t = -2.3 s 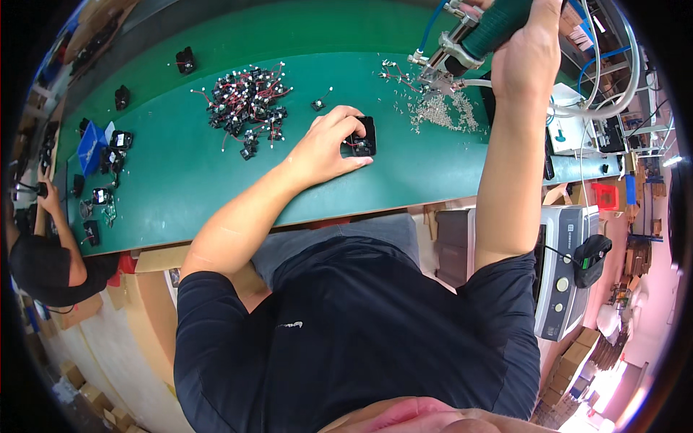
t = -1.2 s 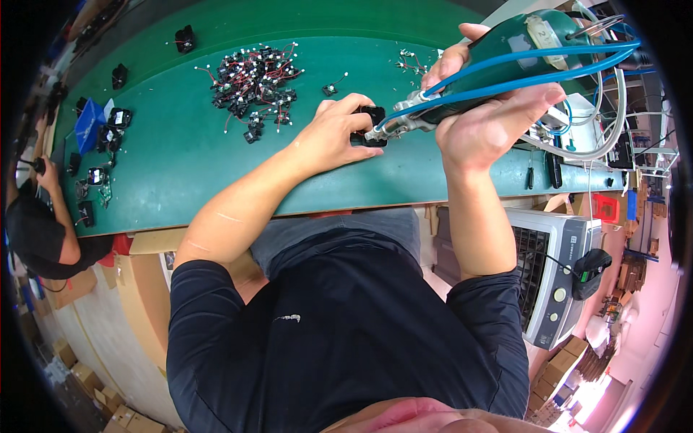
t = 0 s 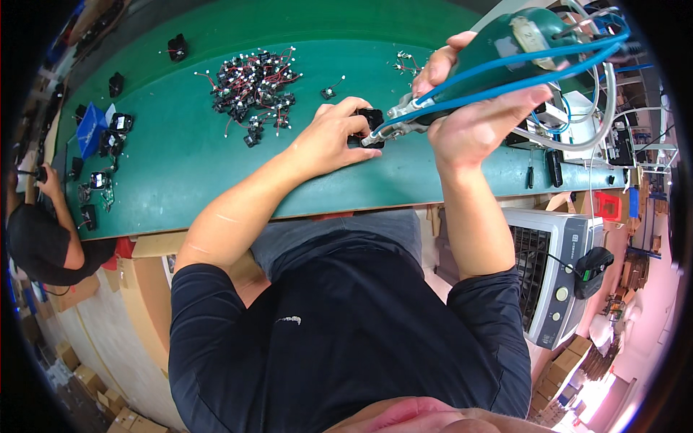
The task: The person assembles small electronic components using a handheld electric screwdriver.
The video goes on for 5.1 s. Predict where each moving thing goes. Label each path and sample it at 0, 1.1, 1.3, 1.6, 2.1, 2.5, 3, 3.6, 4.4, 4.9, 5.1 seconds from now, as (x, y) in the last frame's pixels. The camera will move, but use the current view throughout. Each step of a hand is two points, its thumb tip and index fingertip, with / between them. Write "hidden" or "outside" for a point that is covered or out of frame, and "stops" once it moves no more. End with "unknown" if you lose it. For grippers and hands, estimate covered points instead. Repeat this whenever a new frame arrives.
green electric screwdriver: (493, 63) (467, 50) (454, 37) (565, 26) (530, 26) stops
black plastic housing: (367, 128) (366, 133) (366, 131) (341, 79) (240, 25) (208, 35) stops
black plastic housing: hidden hidden hidden hidden hidden hidden (218, 352) (199, 322) (359, 121) (365, 137) (365, 137)
small wired component: (328, 93) (328, 93) (328, 93) (328, 93) (328, 93) hidden hidden hidden (387, 173) (366, 142) (365, 143)
left hand: (371, 156)/(365, 135) (373, 157)/(377, 110) (371, 155)/(373, 109) (343, 97)/(346, 48) (230, 45)/(239, 5) (148, 230)/(139, 223) (238, 338)/(227, 345) (215, 316)/(187, 321) (364, 147)/(363, 98) (366, 161)/(374, 113) (366, 163)/(374, 114)
right hand: (560, 107)/(449, 33) (543, 96)/(429, 26) (536, 65)/(426, 15) unknown

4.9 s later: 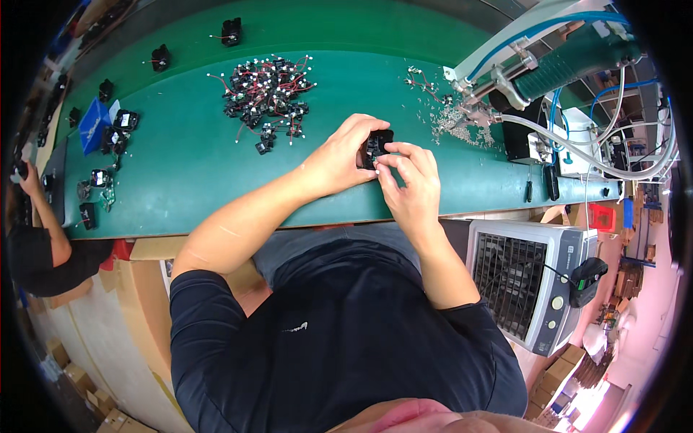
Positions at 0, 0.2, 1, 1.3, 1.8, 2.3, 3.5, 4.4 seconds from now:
green electric screwdriver: (561, 67) (561, 67) (561, 67) (531, 45) (505, 86) (500, 91) (484, 76) (551, 104)
black plastic housing: (376, 149) (376, 149) (369, 139) (370, 142) (366, 144) (367, 144) (366, 149) (250, 28)
small wired component: (379, 155) (378, 156) (368, 145) (369, 149) hidden hidden hidden hidden
left hand: (375, 172)/(385, 126) (376, 174)/(385, 127) (373, 165)/(369, 126) (375, 171)/(365, 144) (373, 172)/(368, 149) (375, 174)/(362, 153) (376, 173)/(377, 124) (250, 48)/(254, 12)
right hand: (382, 167)/(383, 159) (382, 166)/(385, 158) (531, 59)/(557, 42) (601, 61)/(531, 8) (565, 137)/(466, 47) (556, 138)/(460, 60) (539, 125)/(438, 48) (567, 110)/(551, 84)

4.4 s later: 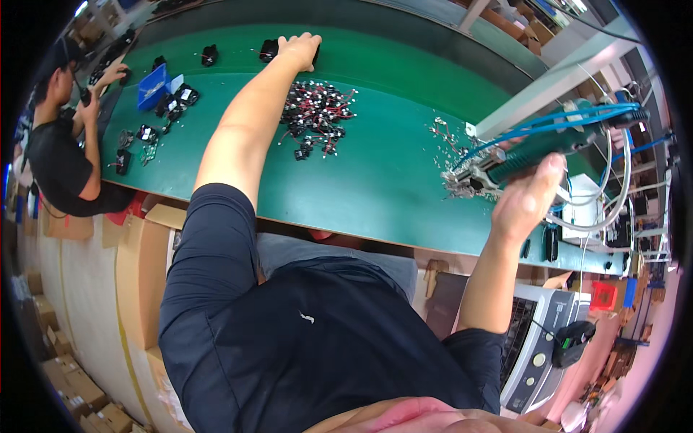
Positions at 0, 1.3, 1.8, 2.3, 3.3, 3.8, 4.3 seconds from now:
green electric screwdriver: (536, 148) (532, 128) stops
black plastic housing: (313, 52) (287, 54) stops
black plastic housing: hidden (202, 335) (183, 327) (350, 158) (404, 150) (405, 174) (406, 174)
small wired component: hidden (338, 126) (383, 192) (383, 196) (399, 208) (408, 178) (408, 177)
left hand: (309, 70)/(320, 39) (215, 335)/(196, 336) (191, 325)/(176, 321) (353, 179)/(361, 135) (404, 174)/(410, 130) (401, 194)/(419, 158) (399, 192)/(419, 157)
right hand: (557, 159)/(549, 140) (340, 134)/(337, 124) (378, 198)/(381, 191) (388, 206)/(399, 188) (402, 215)/(406, 209) (411, 188)/(414, 183) (410, 184)/(410, 180)

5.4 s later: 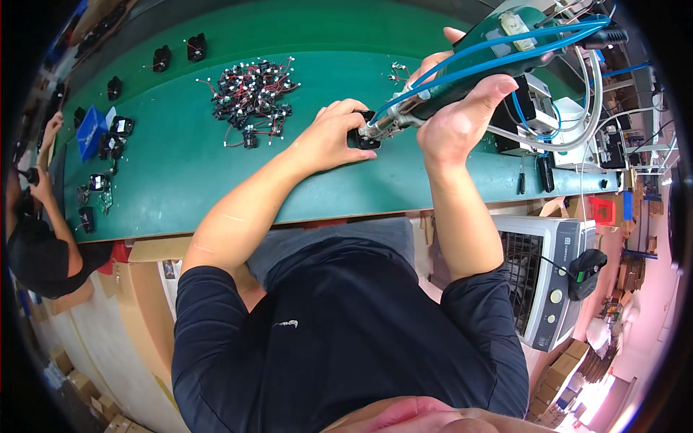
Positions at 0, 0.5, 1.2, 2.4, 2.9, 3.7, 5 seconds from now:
green electric screwdriver: (476, 60) (461, 62) (458, 50) (528, 67) (519, 7) stops
black plastic housing: (364, 131) (361, 129) (364, 134) (246, 20) (203, 46) stops
small wired component: hidden hidden hidden hidden hidden (266, 96) (351, 170)
left hand: (368, 157)/(361, 134) (368, 156)/(361, 133) (368, 158)/(371, 111) (242, 43)/(247, 10) (152, 141)/(139, 125) (262, 345)/(244, 341) (238, 254)/(224, 226)
right hand: (520, 99)/(448, 31) (505, 95)/(434, 39) (503, 78)/(427, 24) (532, 72)/(519, 53) (263, 153)/(253, 137) (263, 112)/(262, 99) (356, 177)/(357, 167)

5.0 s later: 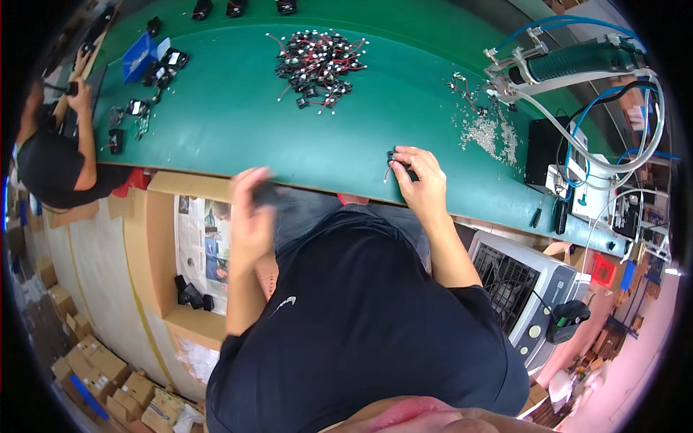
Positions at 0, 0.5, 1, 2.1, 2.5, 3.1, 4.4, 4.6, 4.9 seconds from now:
green electric screwdriver: (568, 62) (568, 62) (568, 62) (568, 62) (567, 118) (526, 129) (519, 115) (518, 115) (513, 114)
black plastic housing: (265, 195) (397, 147) (390, 161) (395, 151) stops
small wired component: (392, 157) (416, 176) (397, 168) (392, 158) (392, 155) hidden hidden hidden hidden
left hand: (267, 206)/(262, 177) (376, 164)/(403, 130) (384, 181)/(411, 143) (397, 176)/(404, 134) (399, 178)/(393, 151) (400, 177)/(391, 156) (401, 179)/(406, 127) stops
right hand: (395, 164)/(399, 156) (416, 186)/(420, 179) (401, 180)/(404, 172) (502, 173)/(530, 160) (626, 169)/(581, 78) (569, 186)/(499, 89) (569, 174)/(474, 73) (569, 176)/(480, 70) (556, 169)/(471, 76)

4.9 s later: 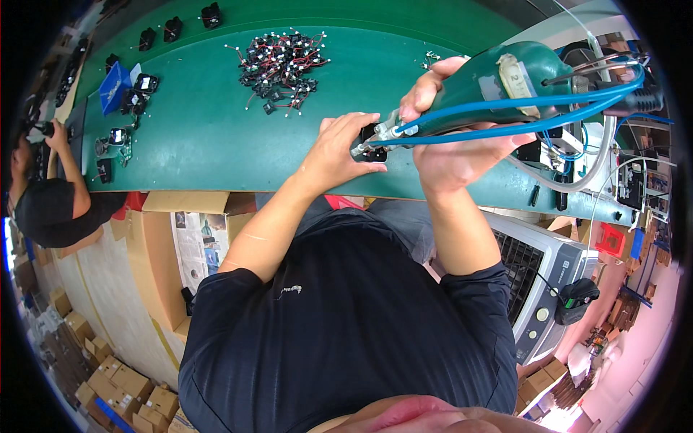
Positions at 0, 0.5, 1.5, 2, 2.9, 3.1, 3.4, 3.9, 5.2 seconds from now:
green electric screwdriver: (482, 92) (611, 97) (543, 16) (543, 16) (543, 16) (543, 16) (543, 16) (543, 16) (534, 51)
black plastic housing: (371, 144) (371, 119) (267, 2) stops
black plastic housing: hidden hidden hidden hidden (342, 132) (373, 126) (377, 140) (380, 138) (376, 130)
small wired component: hidden hidden hidden (346, 85) (375, 143) (399, 152) (396, 161) (381, 144) (374, 137)
left hand: (382, 173)/(379, 117) (374, 139)/(378, 80) (225, 278)/(214, 278) (269, 300)/(251, 298) (339, 156)/(345, 138) (365, 153)/(378, 142) (362, 171)/(375, 110) (374, 159)/(382, 115) (378, 156)/(375, 135)
right hand: (540, 153)/(433, 55) (662, 178)/(574, 27) (290, 103)/(276, 100) (356, 91)/(346, 82) (379, 151)/(382, 140) (400, 160)/(402, 151) (399, 170)/(401, 163) (383, 156)/(384, 149) (612, 105)/(518, 5)

